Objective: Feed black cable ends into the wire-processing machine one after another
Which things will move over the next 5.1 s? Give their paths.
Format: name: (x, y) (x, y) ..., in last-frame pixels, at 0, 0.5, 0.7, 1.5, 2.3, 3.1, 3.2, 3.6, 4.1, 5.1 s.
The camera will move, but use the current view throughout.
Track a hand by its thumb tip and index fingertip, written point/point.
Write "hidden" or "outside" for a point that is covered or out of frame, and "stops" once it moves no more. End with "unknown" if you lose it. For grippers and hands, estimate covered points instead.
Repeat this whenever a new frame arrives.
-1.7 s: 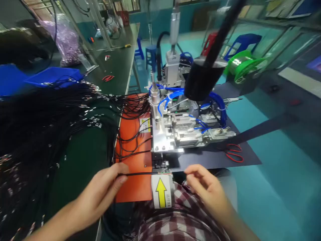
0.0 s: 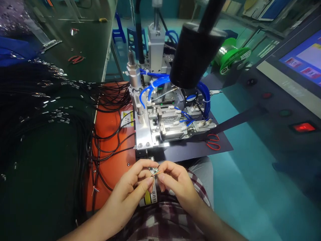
black cable: (152, 173) (154, 179) (156, 181) (153, 176) (152, 175) (153, 177) (153, 177) (150, 167) (152, 160) (152, 160)
left hand: (154, 177)/(158, 166) (157, 179)/(156, 176) (159, 180)/(158, 183) (155, 174)/(153, 180) (154, 173)/(153, 180) (157, 176)/(155, 183) (157, 177)/(155, 184) (146, 170)/(149, 169) (140, 165)/(149, 159) (142, 167)/(149, 159)
right hand: (157, 174)/(160, 178) (159, 171)/(161, 178) (160, 175)/(162, 181) (155, 175)/(158, 179) (157, 171)/(156, 173) (157, 172)/(157, 177) (156, 172)/(158, 178) (158, 161)/(161, 166) (155, 156)/(157, 161) (157, 156)/(157, 161)

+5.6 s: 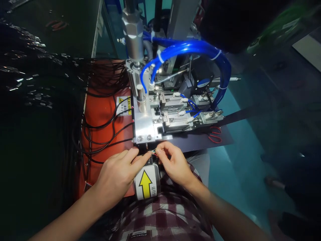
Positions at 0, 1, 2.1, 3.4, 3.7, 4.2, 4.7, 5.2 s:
left hand: (140, 161)/(149, 152) (140, 161)/(149, 152) (136, 161)/(150, 152) (137, 160)/(150, 152) (134, 162)/(150, 152) (138, 164)/(151, 153) (135, 165)/(147, 154) (137, 167)/(147, 155)

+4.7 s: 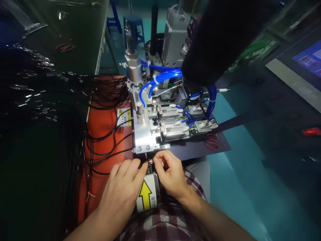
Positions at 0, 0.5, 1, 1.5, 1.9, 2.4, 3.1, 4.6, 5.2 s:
black cable: (149, 162) (150, 162) (150, 162) (151, 163) (154, 162) (156, 162) (156, 162) (139, 170) (131, 172)
left hand: (136, 175)/(147, 163) (138, 177)/(147, 164) (138, 176)/(147, 164) (140, 176)/(147, 164) (141, 176)/(151, 164) (142, 176)/(152, 163) (142, 174)/(151, 163) (117, 188)/(131, 169) (117, 189)/(125, 168)
right hand: (157, 159)/(155, 163) (157, 161)/(155, 164) (155, 159)/(156, 165) (157, 162)/(158, 166) (158, 156)/(157, 162) (159, 156)/(156, 163) (155, 156)/(157, 163) (154, 157)/(155, 163) (164, 154)/(158, 159)

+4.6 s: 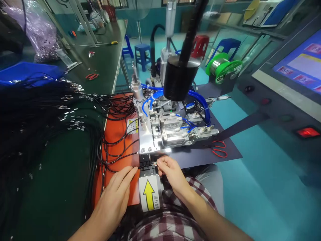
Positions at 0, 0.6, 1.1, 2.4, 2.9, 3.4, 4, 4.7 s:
black cable: (142, 167) (137, 168) (133, 153) (128, 151) stops
black cable: hidden hidden hidden (151, 184) (155, 179) (155, 176) stops
left hand: (126, 185)/(137, 169) (126, 186)/(133, 169) (127, 172)/(132, 157) (147, 189)/(151, 194) (153, 181)/(157, 183) (159, 177)/(152, 181) (161, 178)/(153, 181) (156, 174)/(160, 175)
right hand: (156, 159)/(158, 165) (166, 157)/(161, 162) (171, 170)/(170, 175) (168, 175)/(162, 185) (160, 176)/(161, 183) (164, 174)/(163, 178) (160, 176)/(162, 178) (159, 176)/(161, 181)

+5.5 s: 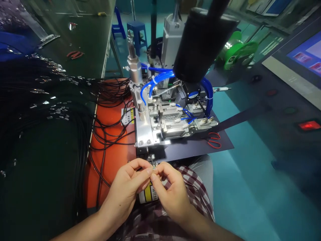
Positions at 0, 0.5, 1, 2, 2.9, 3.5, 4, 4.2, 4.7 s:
black cable: (152, 171) (154, 170) (154, 170) (154, 172) (152, 168) (153, 169) (153, 168) (151, 166) (153, 158)
left hand: (156, 167)/(152, 171) (156, 168)/(153, 173) (155, 167)/(152, 173) (156, 170)/(154, 176) (152, 167)/(150, 172) (152, 168)/(150, 173) (152, 167)/(151, 169) (149, 165)/(149, 168) (144, 165)/(153, 159)
right hand: (152, 174)/(152, 181) (158, 166)/(159, 172) (156, 170)/(158, 173) (157, 165)/(159, 171) (154, 170)/(156, 172) (157, 169)/(156, 173) (156, 170)/(157, 177) (155, 164)/(158, 170) (155, 155)/(158, 160)

